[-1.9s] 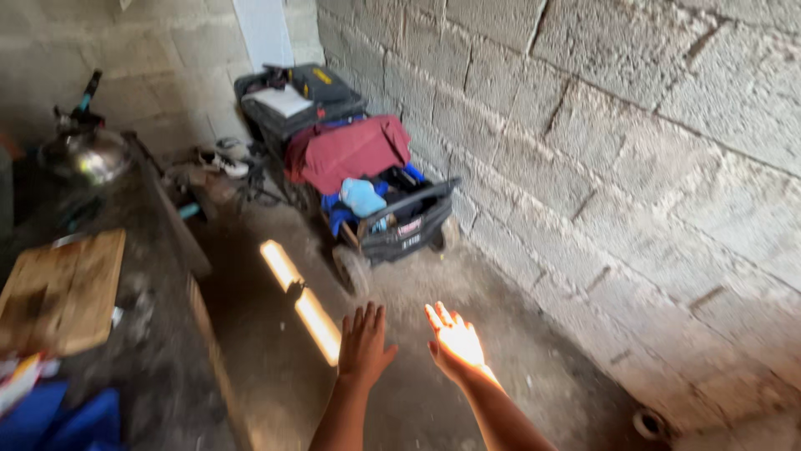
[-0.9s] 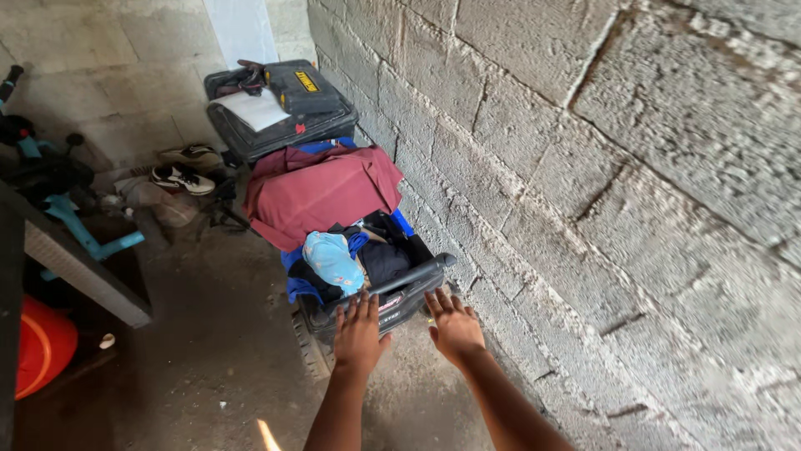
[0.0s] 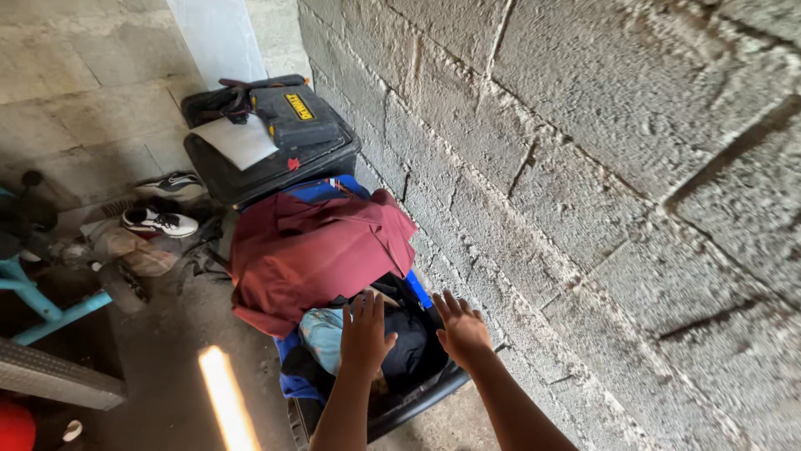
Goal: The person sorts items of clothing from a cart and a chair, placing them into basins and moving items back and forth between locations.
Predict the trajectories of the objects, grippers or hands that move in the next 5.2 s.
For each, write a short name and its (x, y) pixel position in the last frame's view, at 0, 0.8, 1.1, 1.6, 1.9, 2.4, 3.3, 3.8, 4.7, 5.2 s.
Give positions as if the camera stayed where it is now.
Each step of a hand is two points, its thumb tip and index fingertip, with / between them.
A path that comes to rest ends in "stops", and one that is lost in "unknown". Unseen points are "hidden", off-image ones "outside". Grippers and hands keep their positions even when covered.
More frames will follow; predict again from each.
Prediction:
small black garment: (407, 341) (407, 341) (407, 341) (407, 341) (407, 341) (407, 341) (416, 328) (408, 292) (352, 314) outside
left hand: (394, 336)/(378, 295) (412, 313)/(383, 283) (410, 325)/(381, 296) (416, 351)/(389, 321) (422, 370)/(398, 339) (430, 385)/(412, 347) (408, 332)/(406, 329) (395, 269)/(395, 263) (298, 331)/(291, 322) outside
right hand: (438, 332)/(436, 293) (447, 293)/(432, 262) (444, 308)/(427, 276) (444, 340)/(430, 308) (443, 361)/(429, 330) (440, 385)/(427, 345) (430, 350)/(423, 317) (409, 293)/(406, 280) (351, 273)/(339, 264) outside

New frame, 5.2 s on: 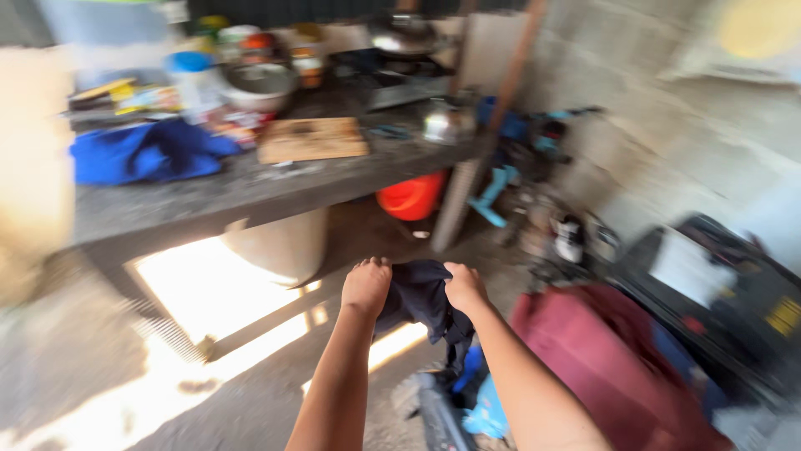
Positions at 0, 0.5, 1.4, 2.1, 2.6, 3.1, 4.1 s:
small black garment: (421, 298) (204, 306) outside outside outside outside outside
left hand: (381, 273)/(382, 269) (139, 290)/(143, 292) outside outside outside outside outside
right hand: (447, 278)/(446, 264) (226, 264)/(218, 257) outside outside outside outside outside

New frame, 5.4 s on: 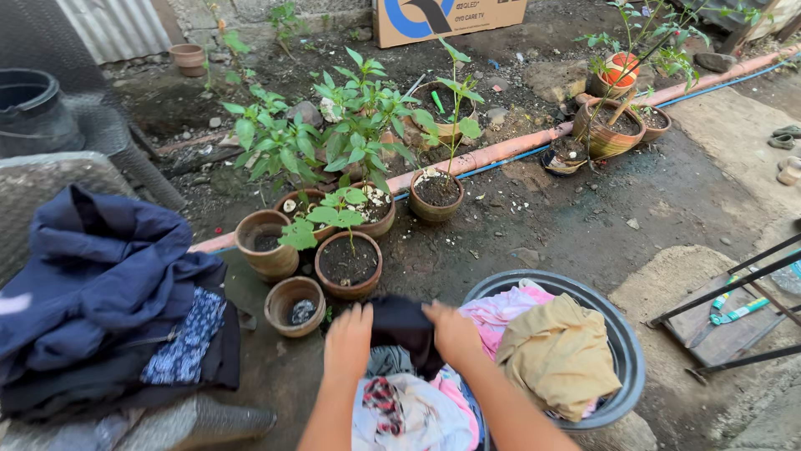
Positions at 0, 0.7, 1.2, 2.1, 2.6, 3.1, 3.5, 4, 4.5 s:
small black garment: (403, 326) (383, 370) (383, 370) hidden hidden hidden hidden hidden hidden
left hand: (361, 329)/(365, 308) (374, 409)/(367, 368) (337, 433)/(322, 387) outside outside unknown
right hand: (440, 326)/(426, 307) (421, 400)/(416, 363) (384, 410)/(376, 367) outside outside unknown

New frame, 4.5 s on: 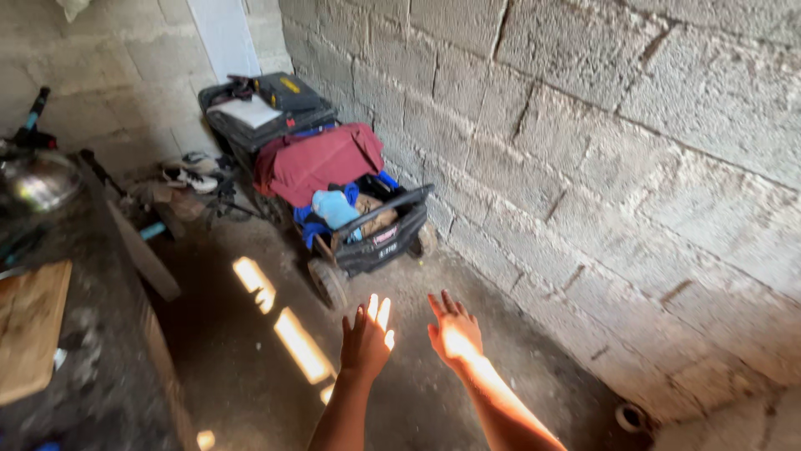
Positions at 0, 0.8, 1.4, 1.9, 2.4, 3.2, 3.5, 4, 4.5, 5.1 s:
light blue patterned garment: (334, 210) (334, 210) (334, 210) (334, 210) (334, 210) (334, 210) (334, 210) (349, 219) (347, 213) (354, 182)
left hand: (389, 334)/(383, 300) (365, 239)/(354, 214) (323, 176)/(311, 155) (316, 179)/(305, 158) (341, 180)/(327, 161) (344, 205)/(331, 189) (336, 219)/(329, 204) (338, 214)/(339, 203) (342, 206)/(341, 205) (341, 163)/(345, 158)
right hand: (431, 327)/(432, 293) (409, 219)/(405, 197) (369, 160)/(365, 140) (368, 160)/(364, 141) (388, 159)/(380, 143) (383, 183)/(371, 173) (373, 196)/(361, 189) (364, 237)/(357, 216) (368, 221)/(361, 217) (379, 194)/(372, 168)

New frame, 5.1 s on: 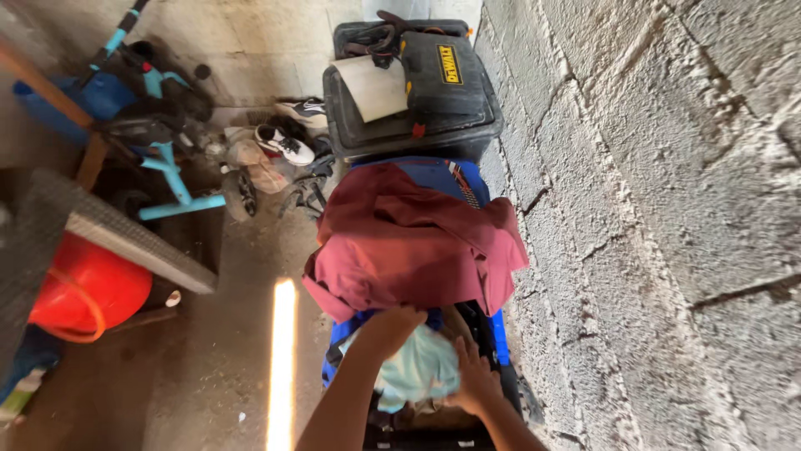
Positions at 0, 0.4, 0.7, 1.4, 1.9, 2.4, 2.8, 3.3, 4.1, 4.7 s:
light blue patterned garment: (416, 363) (453, 318) (426, 318) outside outside outside hidden hidden hidden hidden
left hand: (406, 331)/(419, 321) (444, 292)/(458, 281) (378, 305)/(402, 279) outside outside unknown
right hand: (446, 403)/(461, 337) (435, 333)/(448, 287) (435, 286)/(439, 264) (265, 425)/(243, 413) outside outside unknown

